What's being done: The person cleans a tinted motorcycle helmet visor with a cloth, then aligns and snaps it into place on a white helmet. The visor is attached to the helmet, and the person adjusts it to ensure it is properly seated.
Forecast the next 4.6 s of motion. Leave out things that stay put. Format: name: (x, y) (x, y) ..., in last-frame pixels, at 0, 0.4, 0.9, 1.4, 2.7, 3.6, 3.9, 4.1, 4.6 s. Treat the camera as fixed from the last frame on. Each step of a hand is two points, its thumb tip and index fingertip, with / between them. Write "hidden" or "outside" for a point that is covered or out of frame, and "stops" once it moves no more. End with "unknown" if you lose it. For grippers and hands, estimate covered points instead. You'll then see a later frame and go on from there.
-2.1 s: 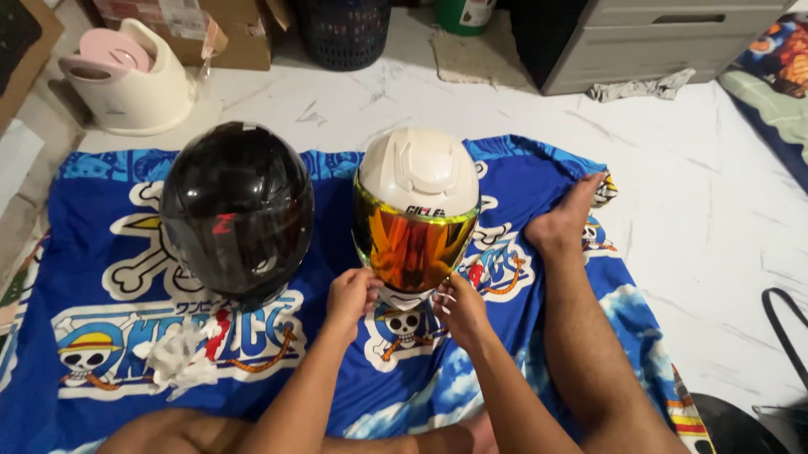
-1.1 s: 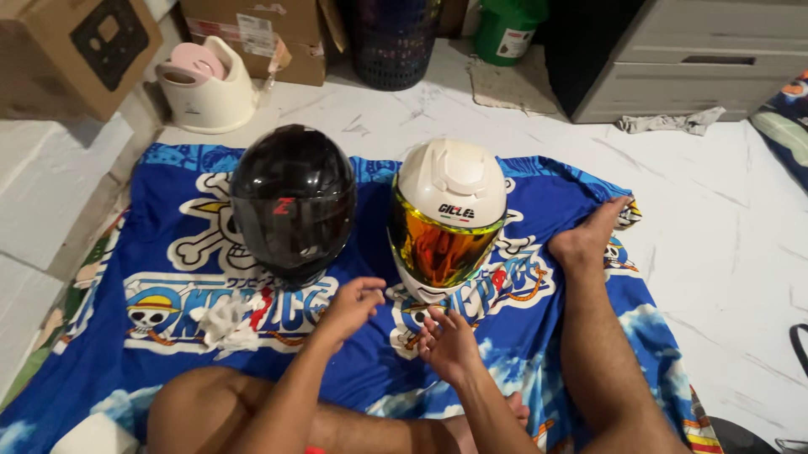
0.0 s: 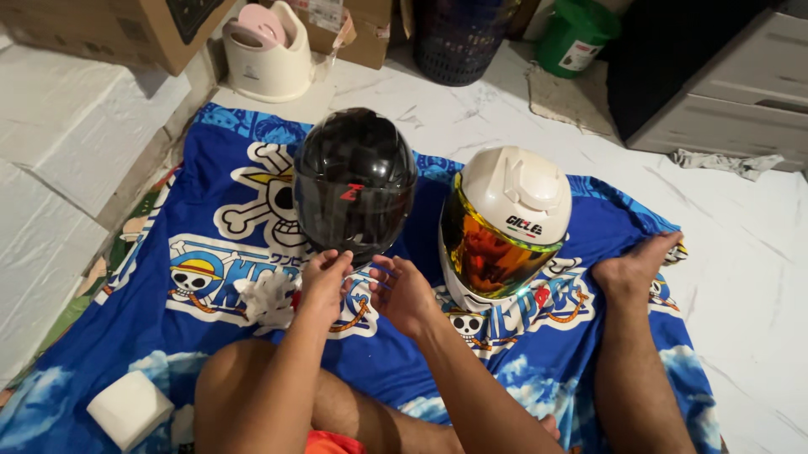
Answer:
left hand: (348, 254)/(337, 252) (351, 251)/(341, 251) (353, 249)/(343, 251) (351, 250)/(340, 251) (352, 258)/(349, 256) (350, 260)/(346, 259) (352, 258)/(346, 259) (352, 259)/(346, 261) (353, 289)/(352, 279)
right hand: (397, 259)/(377, 261) (393, 261)/(376, 263) (396, 260)/(379, 261) (401, 262)/(384, 263) (404, 268)/(387, 270) (410, 267)/(394, 268) (414, 270)/(397, 271) (420, 272)/(403, 272) (470, 319)/(455, 315)

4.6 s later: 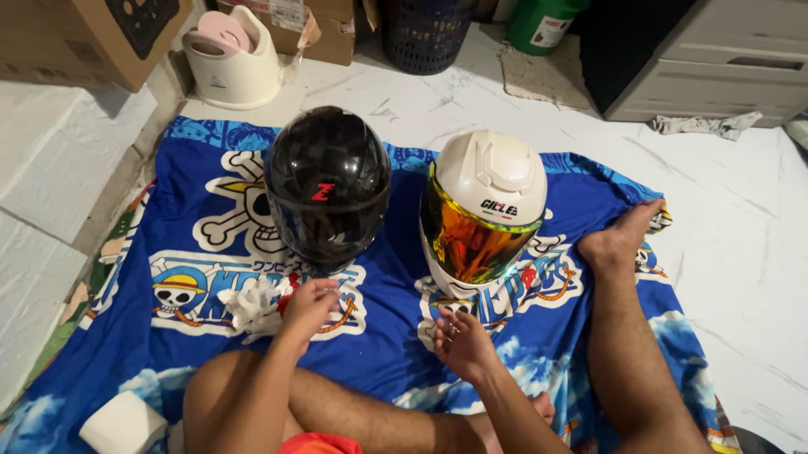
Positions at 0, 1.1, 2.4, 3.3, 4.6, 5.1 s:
crumpled white tissue: (255, 306) (232, 300) (229, 264) (217, 257) (430, 226) (329, 272)
left hand: (336, 294)/(334, 285) (231, 303)/(224, 282) (228, 261)/(214, 253) (188, 301)/(175, 271) (420, 237)/(421, 219) (325, 288)/(317, 277)
right hand: (457, 313)/(442, 311) (317, 288)/(304, 288) (247, 254)/(236, 262) (230, 263)/(224, 249) (441, 245)/(445, 227) (344, 281)/(333, 266)

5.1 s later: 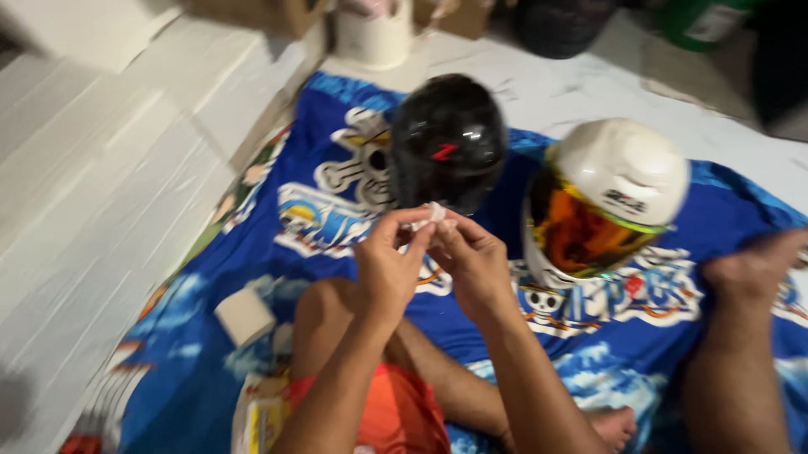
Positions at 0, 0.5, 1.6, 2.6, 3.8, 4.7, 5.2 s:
crumpled white tissue: (431, 217) (342, 245) (286, 290) stops
left hand: (429, 227)/(424, 215) (340, 253)/(334, 239) (420, 221)/(423, 220) (401, 244)/(408, 259) (419, 257)/(418, 271) stops
right hand: (445, 225)/(436, 212) (361, 236)/(354, 252) (498, 245)/(495, 238) (578, 291)/(563, 319) (566, 287)/(555, 317) (569, 286)/(551, 297) (564, 284)/(554, 285)

